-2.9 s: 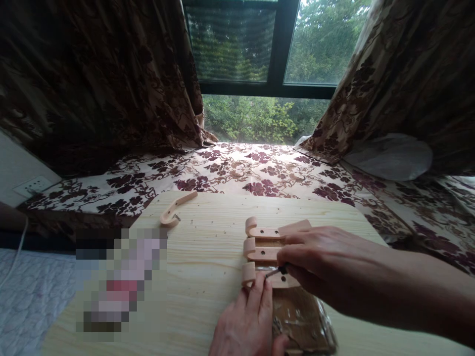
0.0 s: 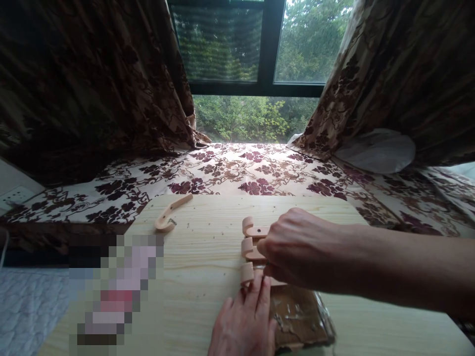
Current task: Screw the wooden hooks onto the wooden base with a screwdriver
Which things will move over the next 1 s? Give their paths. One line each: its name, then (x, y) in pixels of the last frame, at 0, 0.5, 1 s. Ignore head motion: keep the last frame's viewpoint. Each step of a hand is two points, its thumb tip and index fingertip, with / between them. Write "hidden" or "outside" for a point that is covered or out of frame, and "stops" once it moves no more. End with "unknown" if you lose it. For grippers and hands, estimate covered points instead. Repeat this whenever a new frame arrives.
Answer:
left hand: (271, 318)/(266, 280) (270, 321)/(269, 292) (263, 319)/(270, 287)
right hand: (277, 264)/(285, 267) (279, 265)/(292, 283) (279, 278)/(276, 285)

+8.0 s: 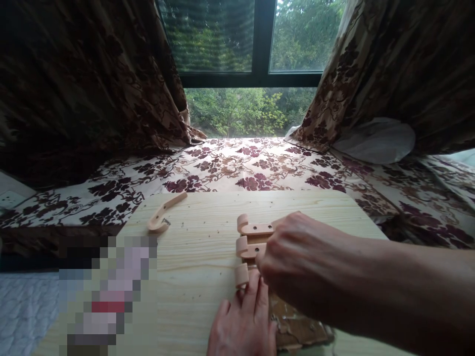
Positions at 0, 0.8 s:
right hand: (280, 268)/(295, 292) (275, 270)/(280, 288)

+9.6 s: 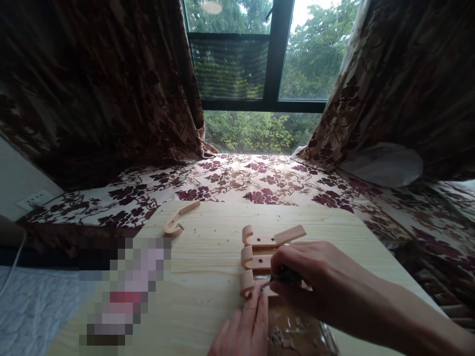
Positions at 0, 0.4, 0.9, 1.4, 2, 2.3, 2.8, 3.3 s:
dark-handled screwdriver: (284, 277) (281, 274) (273, 269) (270, 271) (269, 269) hidden hidden hidden
left hand: (264, 332)/(261, 295) (284, 346)/(263, 293) (281, 347)/(264, 292) (276, 350)/(266, 293) (275, 349)/(265, 293) (274, 346)/(265, 290) (275, 347)/(266, 294) (276, 352)/(267, 294)
right hand: (281, 285)/(287, 287) (281, 279)/(285, 283) (276, 277)/(278, 284) (276, 273)/(284, 280) (277, 269)/(288, 275) (274, 272)/(283, 282) (271, 269)/(271, 279) (270, 273)/(271, 279)

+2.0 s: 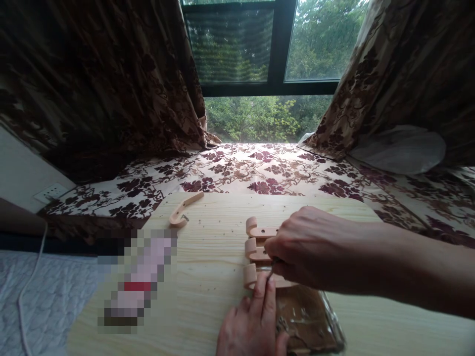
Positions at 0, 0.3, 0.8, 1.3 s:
right hand: (283, 264)/(294, 270) (279, 267)/(289, 276) (276, 263)/(275, 273) (275, 267)/(275, 273)

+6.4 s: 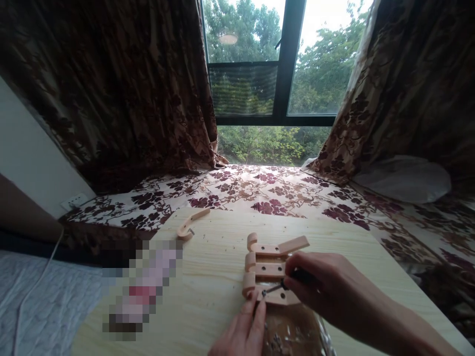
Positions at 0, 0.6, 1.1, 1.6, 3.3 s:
dark-handled screwdriver: (291, 282) (279, 272) (269, 265) (266, 265) (269, 268)
right hand: (291, 280)/(292, 286) (282, 277)/(285, 285) (266, 272)/(274, 274) (269, 270)/(280, 276) (273, 272)/(283, 278)

